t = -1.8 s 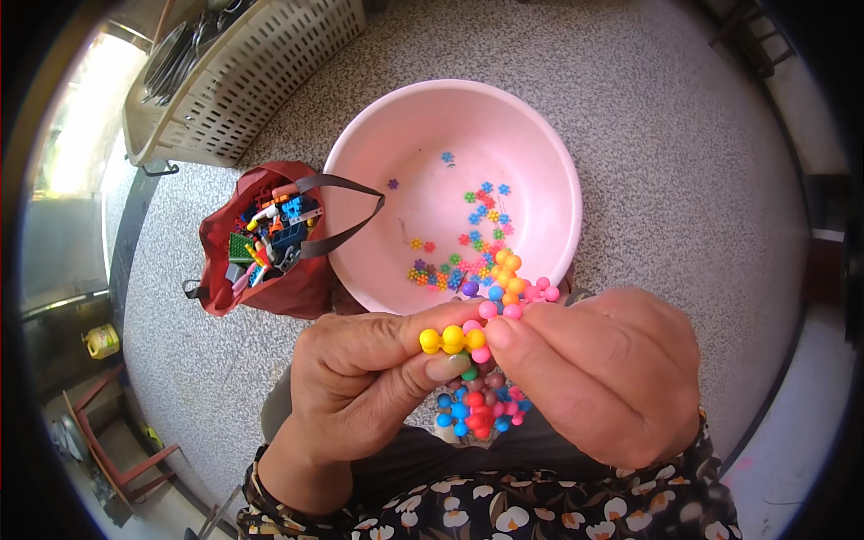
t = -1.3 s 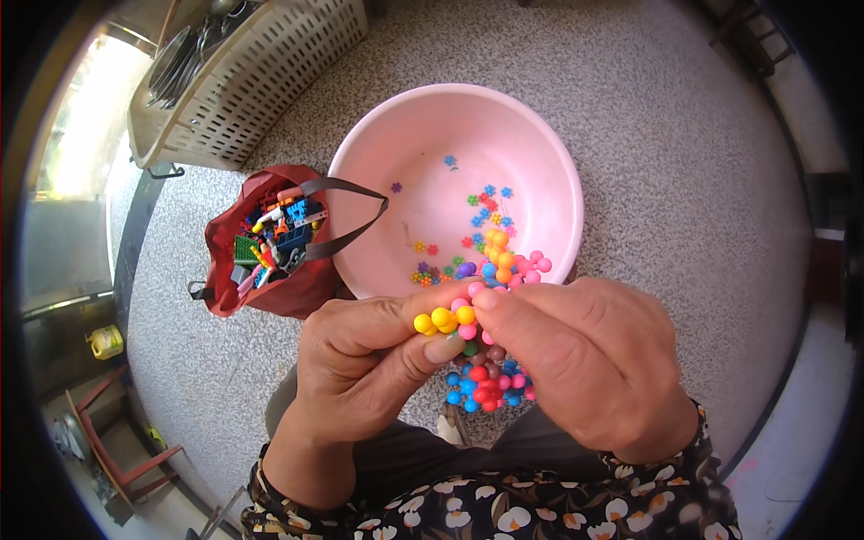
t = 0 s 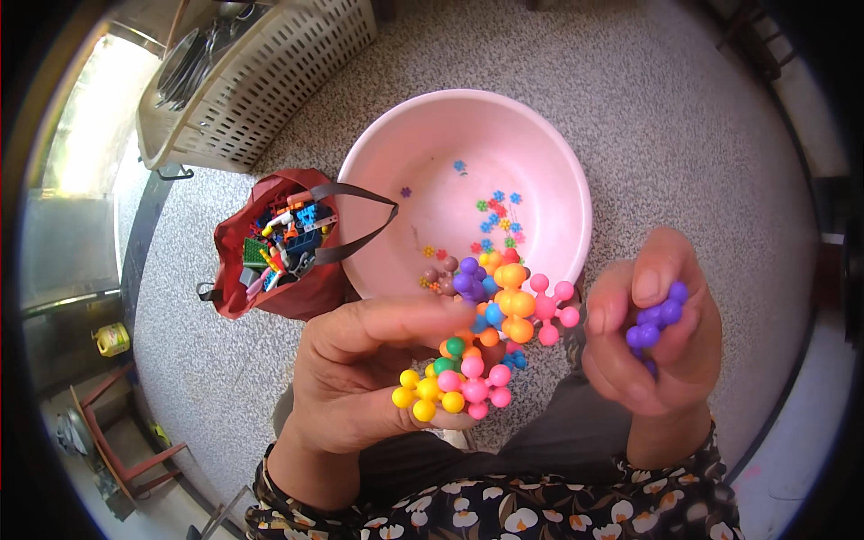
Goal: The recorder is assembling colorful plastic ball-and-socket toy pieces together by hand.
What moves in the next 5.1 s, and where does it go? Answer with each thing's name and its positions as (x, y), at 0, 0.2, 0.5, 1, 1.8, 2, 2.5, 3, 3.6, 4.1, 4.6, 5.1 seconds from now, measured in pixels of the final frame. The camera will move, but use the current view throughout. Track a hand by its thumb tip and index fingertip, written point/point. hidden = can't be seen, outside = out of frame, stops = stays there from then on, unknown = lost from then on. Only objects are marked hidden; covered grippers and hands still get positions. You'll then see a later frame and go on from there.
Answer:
multicolored ball-and-socket toy assembly: (483, 335) (483, 337) (467, 322) (476, 315) (473, 303) (476, 304) (471, 298) (469, 292) (470, 286) (469, 284) (457, 274) (462, 277)
purple flower-shaped toy piece: (656, 317) (633, 326) (565, 373) (529, 374) (500, 360) (501, 360) (504, 359) (501, 353) (496, 343) (491, 340) (471, 328) (475, 342)
left hand: (445, 423)/(460, 318) (450, 424)/(457, 309) (436, 428)/(439, 301) (448, 413)/(444, 301) (452, 375)/(450, 287) (451, 373)/(451, 282) (451, 364)/(444, 280) (453, 353)/(453, 278) (452, 344)/(449, 276) (448, 339)/(446, 273) (437, 334)/(438, 265) (427, 331)/(432, 254)
right hand: (687, 306)/(635, 280) (656, 340)/(623, 296) (558, 388)/(576, 339) (515, 386)/(546, 352) (535, 369)/(535, 333) (531, 371)/(531, 335) (514, 370)/(538, 340) (517, 371)/(538, 335) (516, 361)/(532, 330) (517, 356)/(526, 322) (482, 351)/(511, 321) (485, 386)/(519, 333)

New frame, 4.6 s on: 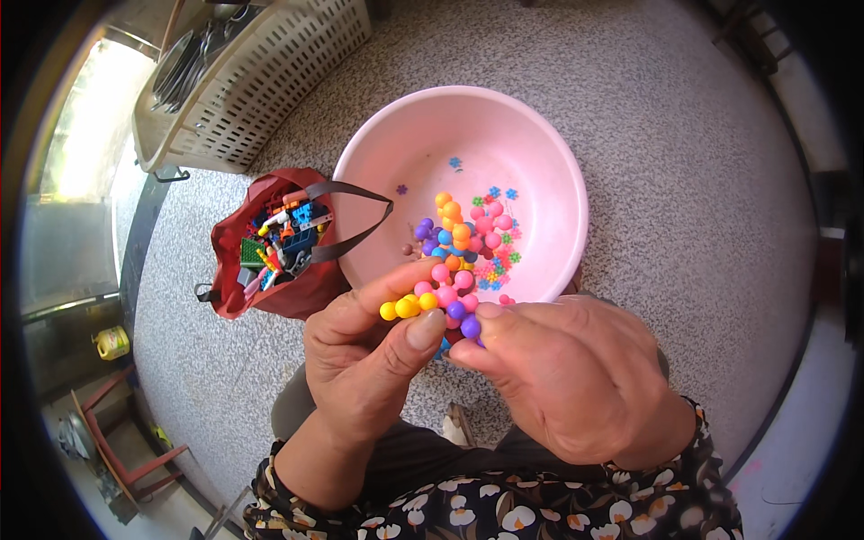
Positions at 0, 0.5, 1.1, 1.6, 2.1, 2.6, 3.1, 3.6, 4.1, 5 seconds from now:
multicolored ball-and-socket toy assembly: (451, 267) (456, 269) (468, 363) (460, 342) (451, 317) (422, 309) (419, 270) (408, 305) (422, 319) (438, 315)
purple flower-shaped toy piece: (464, 320) (469, 334) (389, 359) (374, 319) (386, 267) (375, 238) (407, 177) (399, 207) (424, 212) (430, 217)
purple flower-shaped toy piece: hidden hidden hidden hidden hidden hidden (518, 369) (572, 287) (604, 226) (530, 344)
small red ball: hidden hidden hidden hidden hidden hidden (541, 374) (595, 327) (631, 292) hidden
left hand: (431, 327)/(432, 258) (420, 324)/(426, 247) (374, 312)/(476, 269) (315, 244)/(464, 249) (258, 275)/(433, 208) (417, 499)/(379, 182) (409, 410)/(346, 216) (353, 348)/(387, 253) (343, 381)/(422, 261) (399, 381)/(438, 280)
right hand: (476, 344)/(504, 312) (479, 379)/(512, 324) (544, 332)/(511, 292) (535, 335)/(513, 310) (520, 349)/(522, 310) (458, 398)/(483, 354) (453, 370)/(471, 327) (548, 350)/(520, 272) (638, 204)/(582, 183) (546, 398)/(529, 319)

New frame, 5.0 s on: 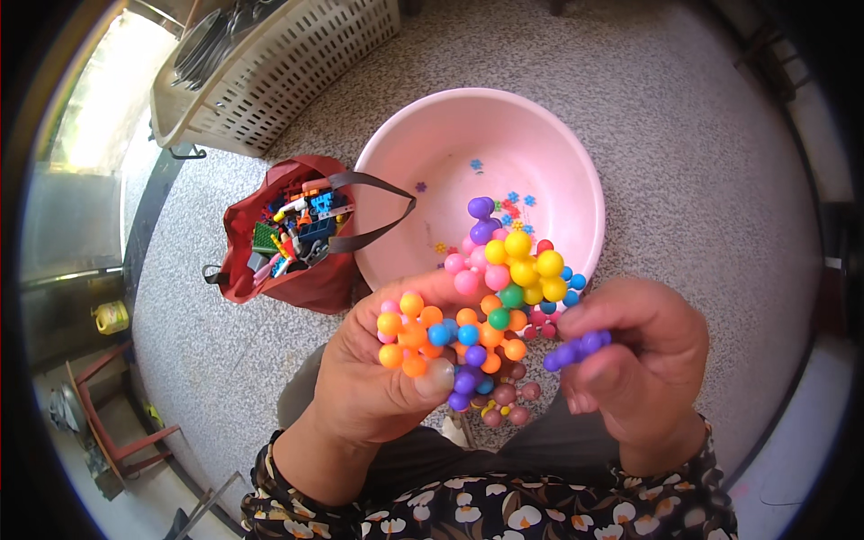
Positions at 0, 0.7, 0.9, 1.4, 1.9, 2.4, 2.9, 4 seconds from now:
multicolored ball-and-socket toy assembly: (482, 317) (484, 302) (477, 297) (471, 253) (461, 240) (454, 236) (451, 234) (472, 284)
purple flower-shaped toy piece: (482, 219) (485, 214) (481, 212) (467, 180) (446, 170) (439, 167) (436, 161) (491, 183)
purple flower-shaped toy piece: (578, 350) (541, 345) (528, 333) (517, 268) (503, 245) (495, 239) (491, 231) (588, 287)
left hand: (442, 381)/(480, 282) (443, 363)/(482, 267) (456, 347)/(481, 255) (454, 277)/(468, 218) (446, 262)/(456, 204) (445, 255)/(449, 196) (448, 255)/(448, 194) (398, 302)/(461, 234)
right hand: (594, 401)/(574, 326) (553, 365)/(557, 325) (544, 352)/(551, 320) (528, 286)/(532, 270) (515, 266)/(512, 250) (501, 256)/(498, 249) (497, 245)/(494, 240) (593, 319)/(591, 267)

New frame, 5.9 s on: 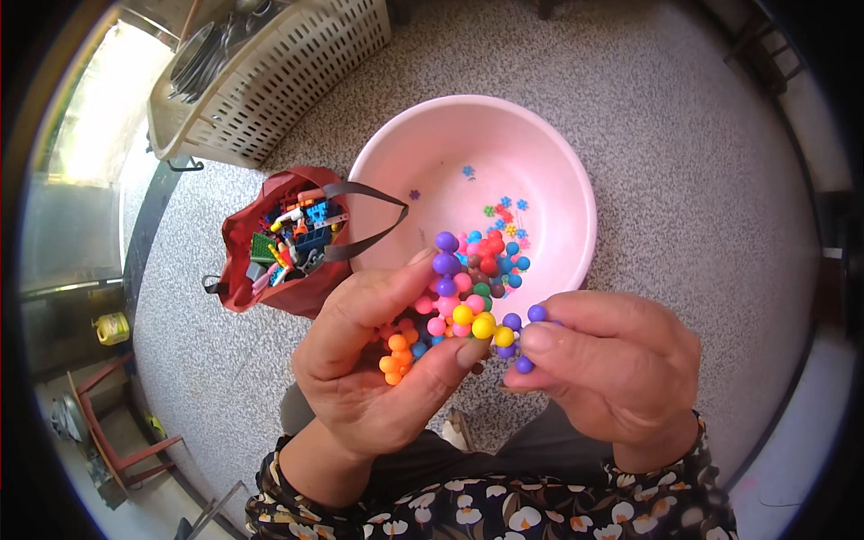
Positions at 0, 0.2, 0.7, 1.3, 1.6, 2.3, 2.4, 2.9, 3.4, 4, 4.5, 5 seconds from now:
multicolored ball-and-socket toy assembly: (452, 305) (444, 298) (445, 307) (472, 343) (463, 340) (508, 301) (466, 307) (394, 277) (309, 239) (334, 231) (346, 246) (348, 368)
purple flower-shaped toy piece: (445, 263) (436, 262) (436, 262) (463, 312) (444, 306) (525, 230) (476, 237) (387, 213) (275, 201) (303, 195) (323, 185) (351, 294)
purple flower-shaped toy piece: (522, 337) (513, 327) (509, 332) (523, 408) (505, 407) (573, 356) (525, 368) (444, 315) (314, 260) (318, 265) (325, 253) (348, 429)
small red ball: hidden hidden hidden (602, 226) (617, 244) hidden hidden hidden hidden hidden hidden hidden
handful of pink, blue and green toy pieces: hidden hidden hidden hidden hidden hidden hidden hidden hidden hidden (489, 255) (537, 245)
left hand: (471, 353)/(420, 256) (460, 344)/(413, 258) (460, 346)/(408, 255) (461, 405)/(430, 292) (445, 400)/(414, 289) (518, 331)/(494, 215) (482, 340)/(456, 220) (406, 305)/(380, 200) (277, 259)/(265, 204) (302, 245)/(281, 197) (289, 262)/(325, 185) (267, 440)/(348, 233)
right hand: (522, 378)/(529, 339) (510, 372)/(523, 333) (498, 374)/(520, 326) (609, 228)/(589, 189) (616, 246)/(593, 202) (423, 268)/(425, 260) (366, 270)/(371, 264) (419, 262)/(420, 255) (517, 269)/(520, 258) (490, 304)/(490, 295) (480, 232)/(479, 243) (528, 209)/(509, 212)

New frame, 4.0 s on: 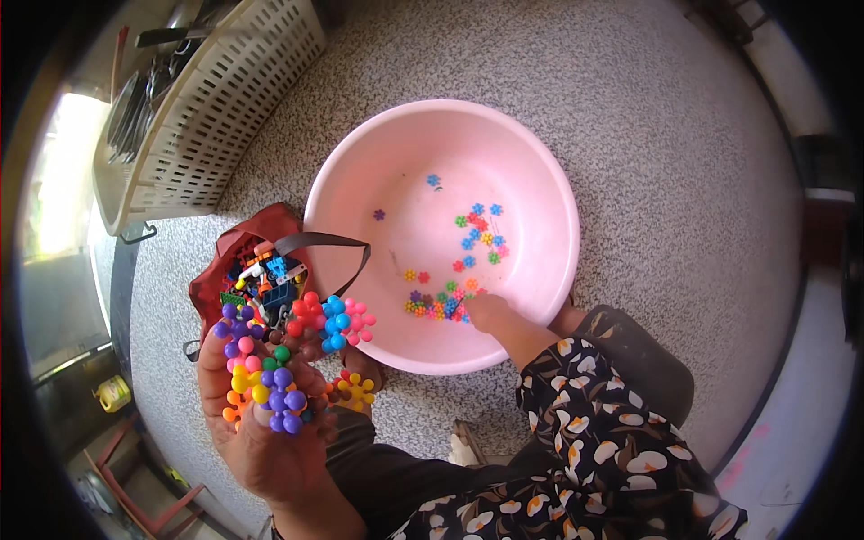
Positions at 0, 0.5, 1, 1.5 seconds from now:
multicolored ball-and-socket toy assembly: (283, 358) (299, 398) outside outside
purple flower-shaped toy piece: (238, 325) (250, 338) (322, 509) (414, 538)
purple flower-shaped toy piece: (279, 401) (280, 407) outside outside
handful of pink, blue and green toy pieces: hidden (463, 280) (515, 319) (577, 354)
left hand: (255, 404)/(219, 319) (250, 437)/(255, 320) outside/(294, 426) outside/(402, 527)
right hand: (474, 314)/(471, 304) (450, 257)/(450, 270) (500, 286)/(477, 282) (575, 335)/(543, 310)

